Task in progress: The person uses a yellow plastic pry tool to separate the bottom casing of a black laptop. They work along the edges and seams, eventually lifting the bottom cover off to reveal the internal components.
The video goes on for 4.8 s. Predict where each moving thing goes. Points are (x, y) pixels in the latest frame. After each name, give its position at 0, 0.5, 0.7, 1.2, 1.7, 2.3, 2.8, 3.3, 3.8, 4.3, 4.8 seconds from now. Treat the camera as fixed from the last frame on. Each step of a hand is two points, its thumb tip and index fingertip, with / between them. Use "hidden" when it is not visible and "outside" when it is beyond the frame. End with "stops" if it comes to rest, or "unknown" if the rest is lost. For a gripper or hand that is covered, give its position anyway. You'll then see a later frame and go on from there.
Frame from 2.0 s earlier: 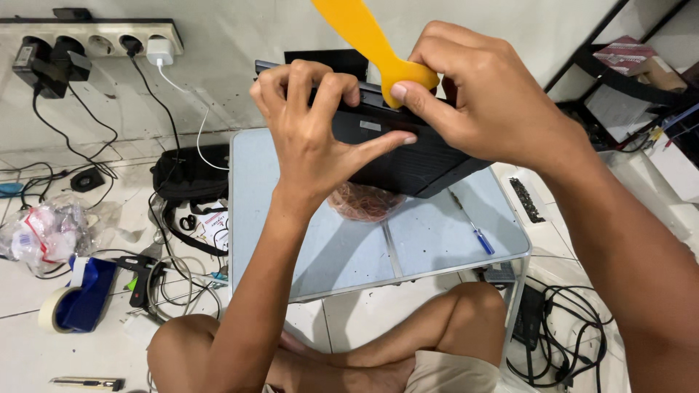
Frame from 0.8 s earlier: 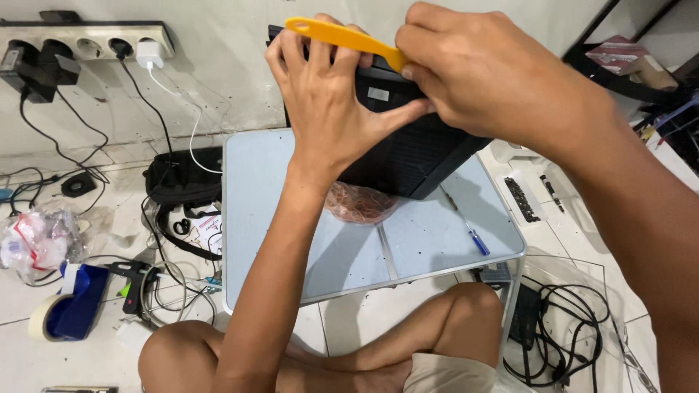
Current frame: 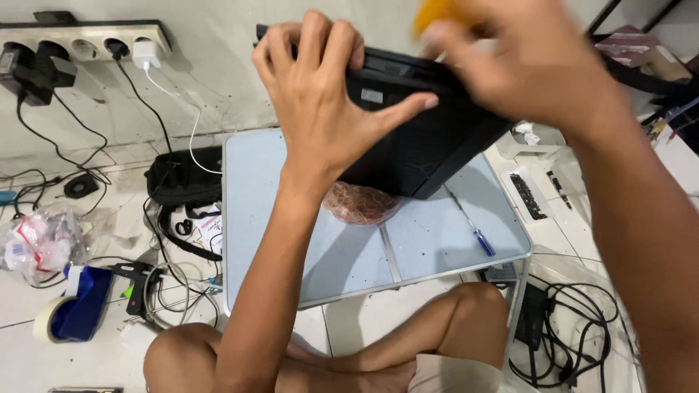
black laptop: (402, 122) (385, 140) (387, 150) (347, 168) (312, 177) (359, 197) (362, 183) (362, 179) (360, 193) (364, 197) (368, 202)
yellow plastic pry tool: (439, 13) (560, 53) (599, 88) (477, 165) (462, 174) (592, 136) (587, 114) (573, 120) (586, 146) (590, 154) (582, 160)
left hand: (441, 91)/(350, 71) (422, 140)/(332, 122) (412, 149)/(309, 83) (385, 183)/(245, 96) (303, 199)/(162, 126) (224, 226)/(225, 201) (243, 216)/(257, 194) (236, 209)/(241, 179) (226, 217)/(218, 196) (229, 213)/(196, 188) (243, 211)/(202, 205)
right hand: (438, 35)/(427, 50) (522, 82)/(511, 84) (538, 120)/(530, 122) (456, 171)/(452, 165) (442, 171)/(437, 170) (540, 142)/(527, 137) (533, 122)/(518, 123) (535, 130)/(520, 125) (540, 153)/(536, 148) (542, 159)/(544, 143) (541, 166)/(536, 168)

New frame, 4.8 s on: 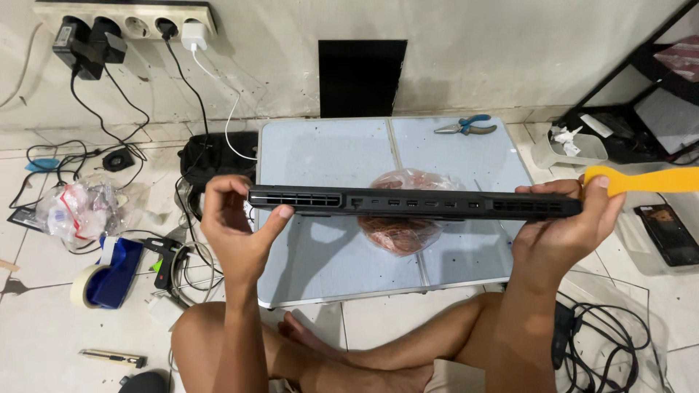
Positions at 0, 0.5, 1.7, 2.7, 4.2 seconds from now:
yellow plastic pry tool: (653, 180) (654, 182) (652, 174) (219, 134) (207, 133)
left hand: (286, 202)/(246, 192) (287, 203)/(248, 196) (298, 211)/(250, 203) (300, 186)/(254, 195) (298, 187)/(257, 193)
right hand: (604, 182)/(596, 184) (603, 184)/(589, 187) (605, 178)/(597, 183) (254, 182)/(269, 184) (258, 182)/(268, 187)

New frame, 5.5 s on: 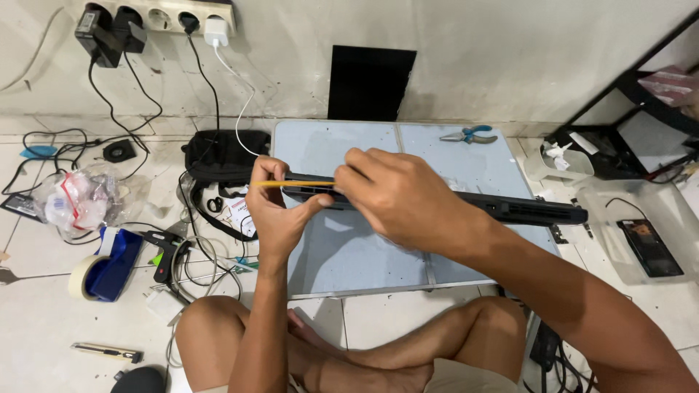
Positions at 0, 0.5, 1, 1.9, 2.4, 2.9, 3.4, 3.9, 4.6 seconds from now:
black laptop: (435, 202) (431, 208) (429, 198) (431, 191) (425, 192) (429, 188) (432, 189) (427, 187) (426, 180)
yellow plastic pry tool: (297, 183) (315, 162) (345, 120) (355, 114) (359, 133) (386, 122) (391, 128) (397, 118) (495, 122)
left hand: (332, 196)/(279, 185) (324, 180)/(281, 185) (325, 151)/(291, 169) (322, 151)/(294, 166) (323, 153)/(294, 168) (321, 158)/(293, 172) (321, 159)/(294, 174) (321, 159)/(293, 173) (314, 142)/(293, 160)
right hand: (343, 181)/(350, 188) (346, 187)/(345, 189) (370, 159)/(365, 160) (372, 149)/(380, 155) (391, 153)/(403, 160) (411, 157)/(396, 157) (421, 160)/(400, 153) (416, 155)/(399, 152) (501, 156)/(499, 161)

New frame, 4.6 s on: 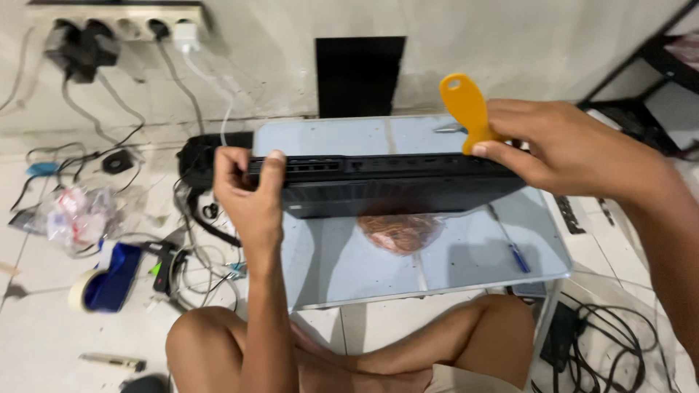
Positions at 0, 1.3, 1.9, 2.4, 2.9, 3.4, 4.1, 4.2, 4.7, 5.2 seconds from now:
black laptop: (395, 186) (401, 171) (402, 170) (405, 166) (412, 164) (416, 161) (426, 165) (420, 166) (419, 161) (400, 166)
yellow plastic pry tool: (472, 114) (464, 72) (450, 83) (484, 77) (532, 76) (556, 72) (642, 76) (668, 83) (649, 85) (632, 62)
left hand: (271, 152)/(249, 174) (482, 164)/(435, 134) (482, 160)/(429, 132) (484, 157)/(426, 124) (477, 150)/(431, 122) (477, 153)/(434, 124) (484, 154)/(432, 133) (481, 156)/(432, 133) (366, 119)/(348, 108) (293, 121)/(252, 121)
right hand: (479, 153)/(480, 158) (469, 124)/(499, 130) (477, 125)/(485, 131) (506, 121)/(524, 125) (549, 115)/(552, 120) (563, 118)/(569, 128) (573, 113)/(561, 108) (591, 109)/(576, 106) (571, 103)/(561, 106) (547, 77)/(528, 87)

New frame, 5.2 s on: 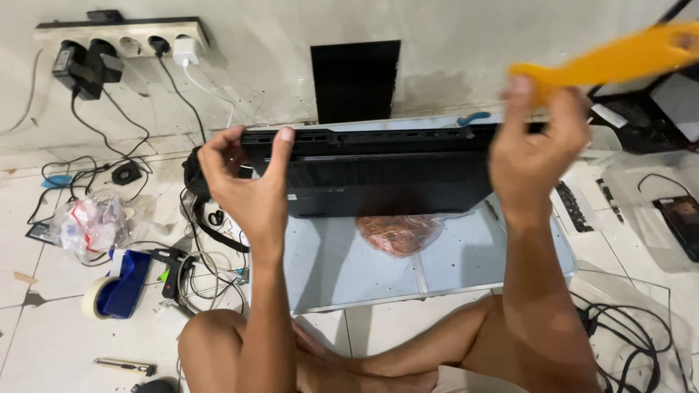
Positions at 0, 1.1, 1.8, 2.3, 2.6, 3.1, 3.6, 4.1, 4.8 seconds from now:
black laptop: (388, 171) (387, 173) (383, 173) (392, 176) (397, 180) (378, 110) (403, 146) (394, 138) (423, 160)
yellow plastic pry tool: (606, 63) (265, 76) (623, 65) (551, 204) (552, 197) (548, 232) (449, 228) (445, 223) (571, 269)
left hand: (281, 131)/(241, 132) (287, 140)/(241, 152) (260, 141)/(240, 144) (269, 151)/(246, 152) (272, 188)/(264, 186) (277, 95)/(218, 60) (457, 156)/(422, 118) (437, 125)/(410, 86) (460, 145)/(442, 109)
right hand: (524, 81)/(508, 90) (271, 134)/(292, 126) (581, 78)/(582, 29) (542, 174)/(526, 162) (528, 189)/(534, 173) (531, 210)/(523, 177) (438, 210)/(410, 197) (424, 216)/(424, 206) (549, 252)/(506, 208)

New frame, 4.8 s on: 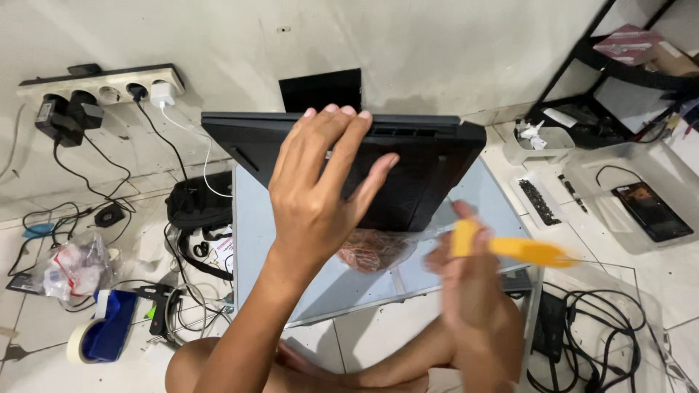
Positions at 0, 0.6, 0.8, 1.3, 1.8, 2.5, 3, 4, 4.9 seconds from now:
black laptop: (360, 164) (359, 188) (354, 197) (353, 198) (355, 196) (349, 187) (346, 171) (343, 175) (333, 168)
yellow plastic pry tool: (513, 248) (625, 93) (558, 89) (460, 92) (398, 110) (406, 55) (307, 25) (224, 48) (286, 53)
left hand: (391, 149)/(367, 120) (383, 184)/(358, 159) (381, 203)/(356, 176) (383, 206)/(356, 181) (395, 198)/(350, 171) (293, 174)/(225, 160) (302, 136)/(249, 127) (301, 131)/(249, 121) (320, 138)/(240, 120)
right hand: (489, 234)/(457, 204) (522, 148)/(512, 145) (499, 163)/(487, 161) (464, 167)/(490, 173) (430, 163)/(459, 161) (417, 120)/(454, 126) (327, 77)/(343, 92) (278, 95)/(300, 96) (327, 103)/(356, 106)

